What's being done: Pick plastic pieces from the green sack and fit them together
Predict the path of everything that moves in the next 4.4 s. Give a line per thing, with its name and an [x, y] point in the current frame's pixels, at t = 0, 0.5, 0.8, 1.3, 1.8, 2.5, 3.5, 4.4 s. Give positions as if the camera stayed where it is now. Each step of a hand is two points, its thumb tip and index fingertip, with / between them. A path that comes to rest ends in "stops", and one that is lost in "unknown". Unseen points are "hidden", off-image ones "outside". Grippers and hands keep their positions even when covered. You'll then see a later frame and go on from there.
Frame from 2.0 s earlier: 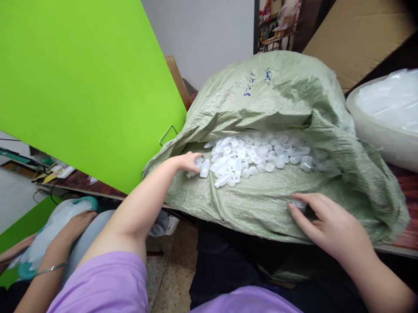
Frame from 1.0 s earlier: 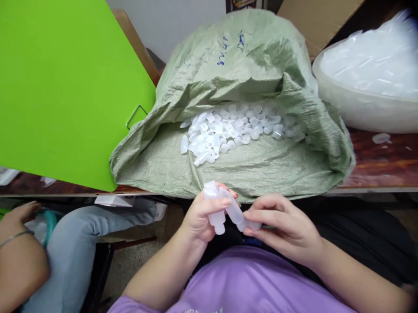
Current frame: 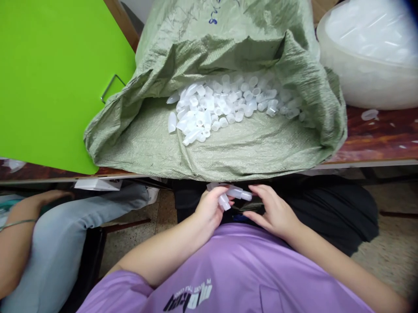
small translucent plastic cap: hidden hidden hidden hidden [247, 111] [234, 190] [244, 199] [248, 195]
right hand: [247, 205]/[246, 198] [246, 194]/[243, 194] [239, 201]/[244, 205] [240, 194]/[241, 189] [242, 120]/[246, 112] [242, 202]/[235, 197] [256, 211]/[245, 205] [250, 199]/[246, 195]

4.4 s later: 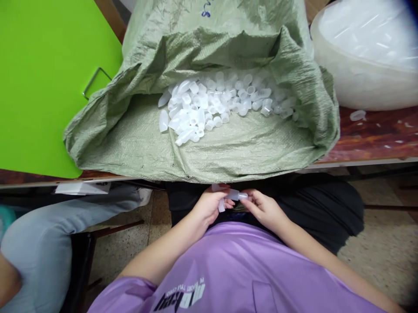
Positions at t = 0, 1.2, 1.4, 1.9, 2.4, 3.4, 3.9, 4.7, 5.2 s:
bunch of small translucent plastic bottles: [225, 197] [225, 203] [224, 197] [226, 199] [224, 198] [227, 202] stops
small translucent plastic cap: [243, 196] [241, 204] [236, 192] hidden hidden hidden hidden hidden hidden
small translucent plastic cap: hidden hidden hidden hidden [206, 149] [236, 202] [243, 201] [244, 206] [237, 204]
left hand: [230, 192]/[229, 188] [231, 196]/[231, 197] [231, 188]/[232, 188] [225, 183]/[231, 196] [221, 191]/[227, 199] [230, 193]/[227, 204] [230, 191]/[229, 203] [232, 192]/[230, 204] [232, 194]/[228, 204]
right hand: [245, 200]/[242, 196] [236, 204]/[242, 215] [239, 192]/[236, 201] [213, 162]/[214, 163] [201, 158]/[207, 149] [248, 211]/[235, 207] [243, 200]/[241, 197] [245, 203]/[239, 204] [237, 205]/[239, 210]

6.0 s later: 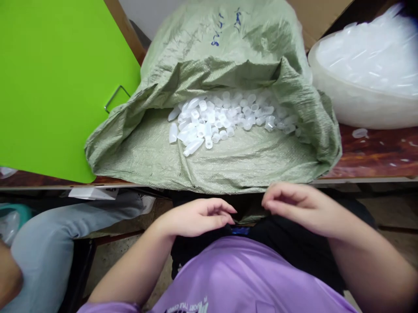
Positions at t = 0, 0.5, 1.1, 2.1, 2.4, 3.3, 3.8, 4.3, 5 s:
bunch of small translucent plastic bottles: hidden hidden hidden hidden hidden [183, 90] [184, 159] [220, 205] [222, 207]
small translucent plastic cap: hidden [245, 128] [249, 154] [250, 154] [250, 155] [250, 151] [259, 153] [244, 210] [249, 222]
left hand: [230, 217]/[236, 212] [181, 144]/[178, 133] [200, 98]/[184, 81] [197, 108]/[191, 103] [199, 105]/[193, 102] [189, 98]/[183, 94] [188, 171]/[189, 160] [227, 223]/[224, 205] [230, 214]/[227, 203]
right hand: [264, 197]/[263, 201] [248, 131]/[248, 128] [246, 157]/[245, 152] [248, 156]/[244, 154] [248, 157]/[244, 154] [250, 155]/[247, 149] [255, 162]/[251, 150] [250, 218]/[238, 209] [255, 227]/[242, 222]

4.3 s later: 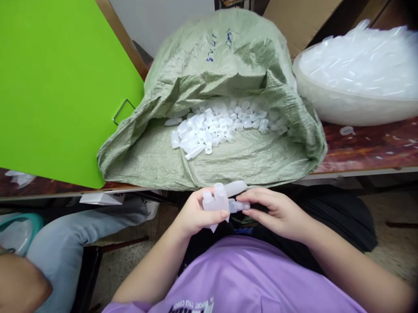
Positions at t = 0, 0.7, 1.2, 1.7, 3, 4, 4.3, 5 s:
bunch of small translucent plastic bottles: [221, 201] [223, 203] [220, 195] [221, 187] [220, 195] [225, 201] [223, 202] [228, 203]
small translucent plastic cap: [242, 205] [248, 217] [241, 209] [246, 202] [243, 211] hidden hidden hidden
left hand: [227, 216]/[224, 201] [230, 209]/[227, 200] [229, 194]/[227, 188] [230, 191]/[226, 183] [228, 198]/[224, 192] [233, 220]/[228, 213] [230, 214]/[229, 198] [242, 214]/[240, 201]
right hand: [248, 212]/[237, 204] [253, 221]/[241, 216] [256, 220]/[240, 216] [248, 207]/[245, 195] [239, 200]/[245, 223] [253, 205]/[243, 194] [240, 206]/[237, 195] [239, 195]/[229, 189]

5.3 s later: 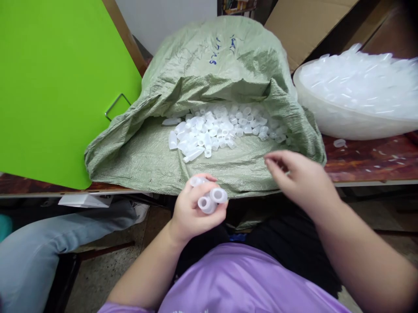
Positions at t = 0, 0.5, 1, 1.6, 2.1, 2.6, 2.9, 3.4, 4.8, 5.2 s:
bunch of small translucent plastic bottles: [210, 197] [224, 169] [225, 167] [218, 191] [232, 212] [228, 226] [227, 226] [230, 239] [233, 226] [239, 234]
small translucent plastic cap: hidden [256, 139] [251, 154] [233, 196] [253, 220] [243, 232] [239, 234] [244, 249] hidden hidden
small translucent plastic cap: hidden hidden [250, 140] [250, 140] [250, 140] [250, 140] [250, 140] [250, 140] [251, 140] [241, 215]
left hand: [224, 203]/[222, 197] [223, 178]/[222, 170] [223, 178]/[221, 169] [224, 202]/[224, 193] [228, 221]/[229, 213] [232, 236]/[229, 234] [229, 237]/[225, 236] [235, 256]/[228, 252] [240, 243]/[244, 240] [240, 253]/[245, 255]
right hand: [264, 165]/[261, 161] [255, 141]/[255, 133] [248, 159]/[246, 147] [250, 206]/[233, 202] [249, 229]/[250, 221] [240, 240]/[248, 241] [243, 241]/[241, 235] [241, 255]/[246, 251] [247, 142]/[249, 139] [243, 213]/[226, 206]

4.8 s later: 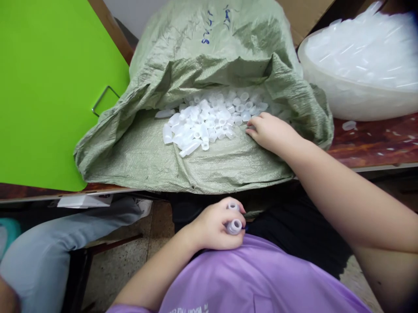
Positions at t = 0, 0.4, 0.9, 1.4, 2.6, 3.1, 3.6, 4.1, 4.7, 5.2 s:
bunch of small translucent plastic bottles: [234, 220] [240, 229] [244, 245] [246, 222] [236, 222] [228, 211] [228, 213] [241, 229] [235, 220] [235, 224]
small translucent plastic cap: [251, 128] [242, 210] [260, 227] [260, 209] [245, 215] hidden hidden hidden hidden hidden
small translucent plastic cap: hidden hidden hidden hidden hidden hidden [237, 147] [256, 226] [247, 217] [247, 223]
left hand: [242, 237]/[245, 234] [242, 248]/[247, 250] [244, 278]/[262, 281] [248, 251]/[255, 254] [231, 233]/[228, 229] [228, 219]/[223, 215] [243, 231]/[223, 224] [250, 255]/[238, 245] [248, 241]/[236, 234] [246, 241]/[232, 232]
right hand: [247, 131]/[248, 127] [244, 209]/[225, 202] [267, 233]/[252, 226] [262, 211]/[255, 208] [240, 207]/[245, 219] [243, 164]/[243, 164] [236, 153]/[233, 145] [260, 234]/[247, 225] [246, 218]/[242, 209] [249, 224]/[244, 223]

